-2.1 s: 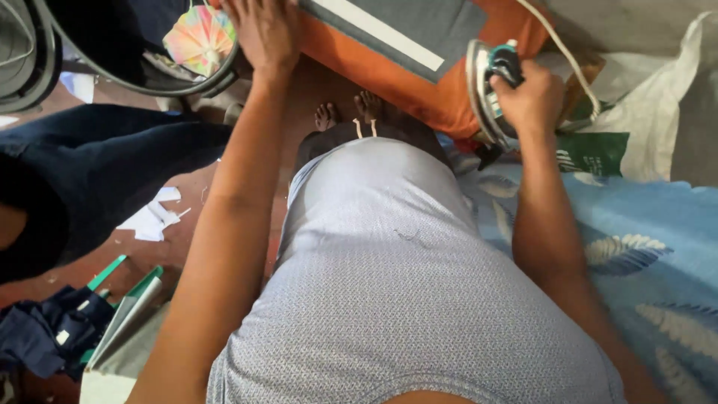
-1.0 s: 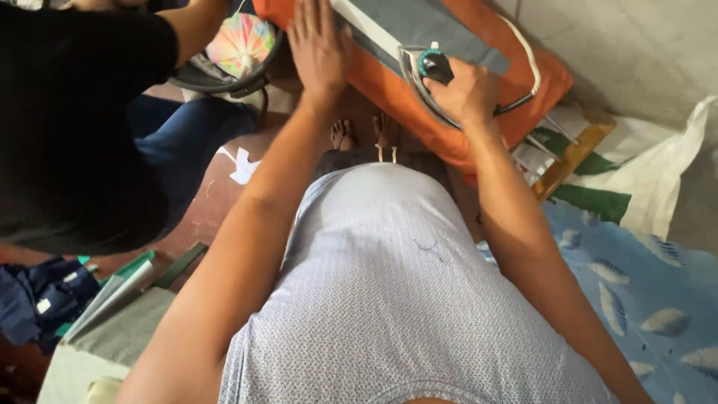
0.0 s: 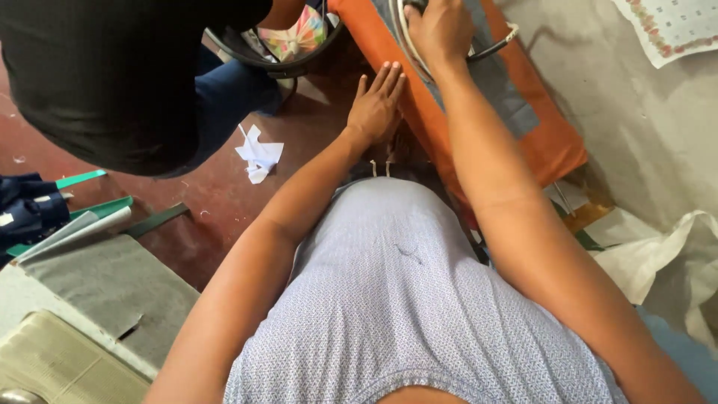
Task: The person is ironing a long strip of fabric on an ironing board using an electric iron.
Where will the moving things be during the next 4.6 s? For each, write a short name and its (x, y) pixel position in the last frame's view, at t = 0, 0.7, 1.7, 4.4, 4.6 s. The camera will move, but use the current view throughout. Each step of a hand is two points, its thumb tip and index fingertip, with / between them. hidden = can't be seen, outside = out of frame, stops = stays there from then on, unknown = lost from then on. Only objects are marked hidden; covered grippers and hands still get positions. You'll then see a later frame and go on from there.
electric iron with teal dial: (420, 25) (419, 27) (471, 131) hidden hidden
left hand: (398, 110)/(403, 74) (393, 105)/(402, 74) (414, 63)/(410, 23) (354, 131)/(343, 103) (364, 120)/(355, 93)
right hand: (407, 9)/outside (406, 14)/outside (459, 123)/(483, 127) unknown

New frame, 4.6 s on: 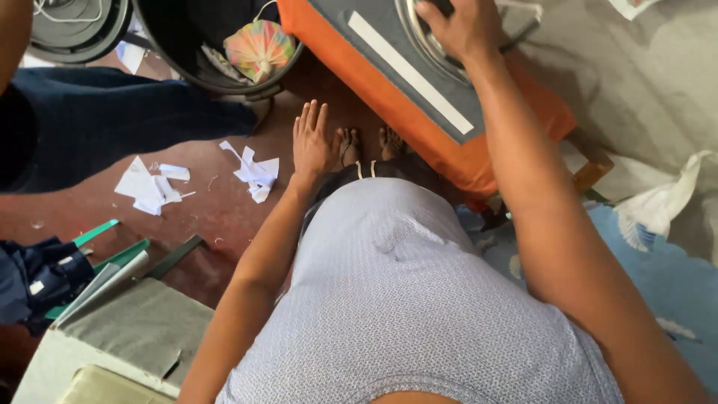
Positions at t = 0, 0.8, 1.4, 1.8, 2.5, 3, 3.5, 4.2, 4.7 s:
electric iron with teal dial: hidden (545, 141) (474, 82) (465, 133) (383, 42) (376, 25) (370, 27) (393, 58) (458, 130)
left hand: (339, 131)/(324, 106) (331, 156)/(321, 141) (345, 153)/(334, 134) (387, 124)/(384, 91) (369, 148)/(364, 120) (363, 156)/(356, 144) (364, 155)/(353, 146) (364, 148)/(359, 140) (372, 151)/(366, 136)

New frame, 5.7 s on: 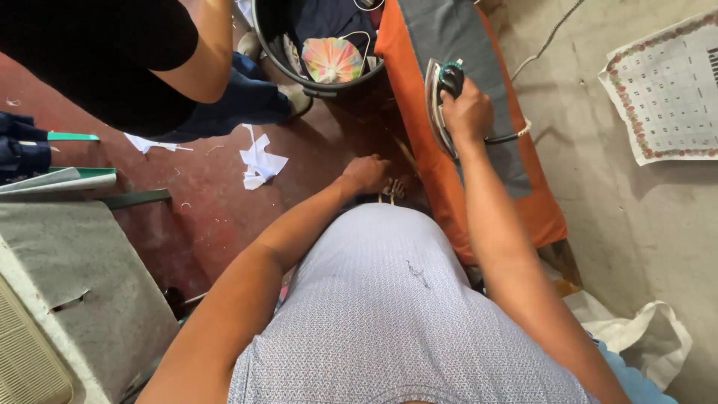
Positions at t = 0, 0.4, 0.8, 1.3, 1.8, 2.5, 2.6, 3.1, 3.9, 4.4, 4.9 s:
electric iron with teal dial: (448, 103) (453, 134) (474, 189) (450, 102) (445, 73) (466, 158) (476, 179) (470, 158) (471, 157) (472, 156) (488, 211)
left hand: (389, 182)/(387, 169) (391, 181)/(387, 167) (376, 177)/(370, 168) (370, 175)/(363, 170) (363, 175)/(360, 174) (367, 178)/(361, 171) (369, 179)/(361, 171) (370, 180)/(363, 168) (367, 180)/(371, 161) (432, 129)/(435, 99) (452, 133)/(455, 94)
right hand: (444, 95)/(457, 92) (449, 126)/(463, 126) (471, 182)/(485, 186) (446, 95)/(460, 92) (437, 62)/(454, 59) (463, 151)/(477, 151) (471, 170)/(485, 172) (467, 152)/(481, 154) unknown

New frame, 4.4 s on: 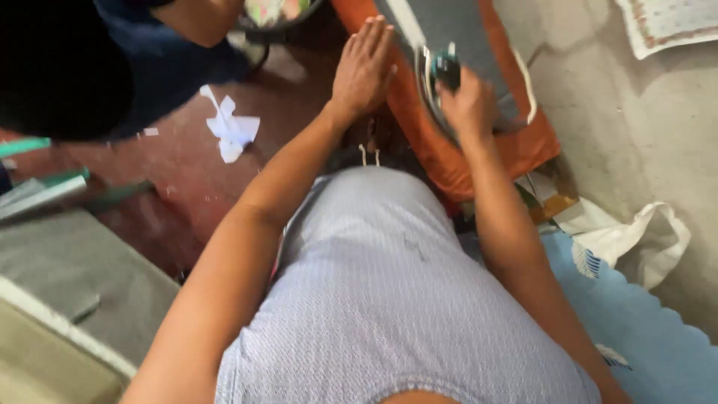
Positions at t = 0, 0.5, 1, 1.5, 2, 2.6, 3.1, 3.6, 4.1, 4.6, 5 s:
electric iron with teal dial: (443, 90) (470, 148) (425, 58) (394, 18) (458, 92) (469, 140) (463, 130) (427, 73) (474, 168) (486, 166) (475, 139)
left hand: (393, 67)/(389, 29) (417, 66)/(412, 15) (389, 56)/(379, 14) (354, 50)/(345, 7) (398, 39)/outside (397, 44)/outside (396, 33)/outside (392, 38)/(385, 31) (419, 94)/(402, 97) (419, 141)/(439, 122) (413, 134)/(430, 116)
right hand: (437, 86)/(455, 78) (466, 142)/(485, 142) (419, 53)/(438, 47) outside (449, 85)/(471, 86) (461, 139)/(482, 145) (453, 126)/(473, 129) (418, 72)/(436, 65) (469, 165)/(486, 154) (481, 162)/(499, 151) (470, 134)/(490, 149)

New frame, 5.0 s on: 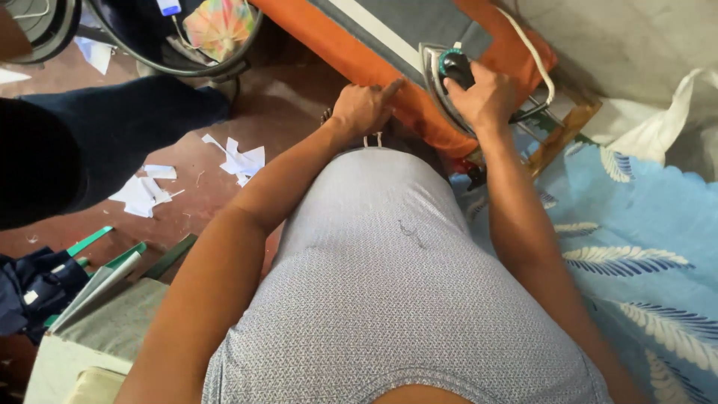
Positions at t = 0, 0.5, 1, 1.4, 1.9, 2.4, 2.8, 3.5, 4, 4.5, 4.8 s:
electric iron with teal dial: (453, 83) (407, 54) outside outside outside (437, 71) (491, 85) (428, 66) (363, 14) outside outside
left hand: (389, 103)/(401, 77) (366, 109)/(371, 86) (302, 141)/(302, 143) (295, 157)/(293, 154) (291, 154)/(292, 148) (298, 154)/(295, 150) (299, 141)/(297, 137) (297, 143)/(294, 137) (293, 155)/(290, 152) (295, 161)/(292, 158) (290, 164)/(286, 162)
right hand: (447, 80)/(472, 87) (404, 49)/(421, 43) outside outside outside (434, 69)/(452, 63) (488, 77)/(505, 78) (421, 67)/(445, 65) (358, 16)/outside outside outside

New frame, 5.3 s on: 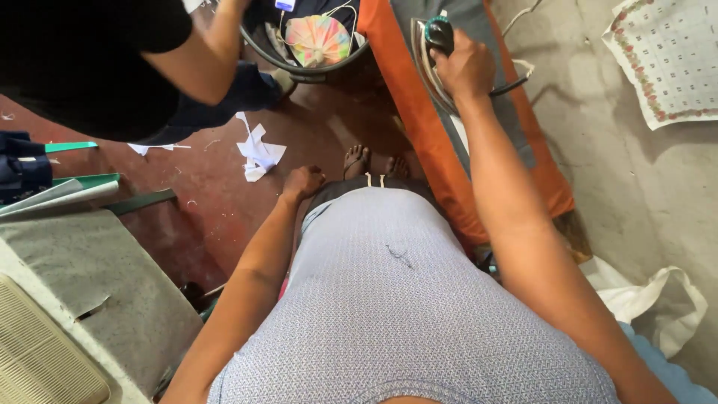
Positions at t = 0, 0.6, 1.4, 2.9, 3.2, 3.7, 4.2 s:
electric iron with teal dial: (439, 58) (446, 64) (443, 68) (499, 200) (485, 165) (447, 71) (433, 38)
left hand: (323, 176)/(321, 173) (321, 177)/(319, 176) (323, 180)/(321, 178) (336, 170)/(335, 166) (338, 170)/(335, 166) (330, 177)/(328, 174) (325, 180)/(324, 181)
right hand: (432, 51)/(452, 49) (438, 53)/(460, 50) (437, 53)/(458, 41) (495, 201)/(515, 206) (478, 161)/(500, 167) (442, 65)/(463, 54) (427, 28)/(447, 22)

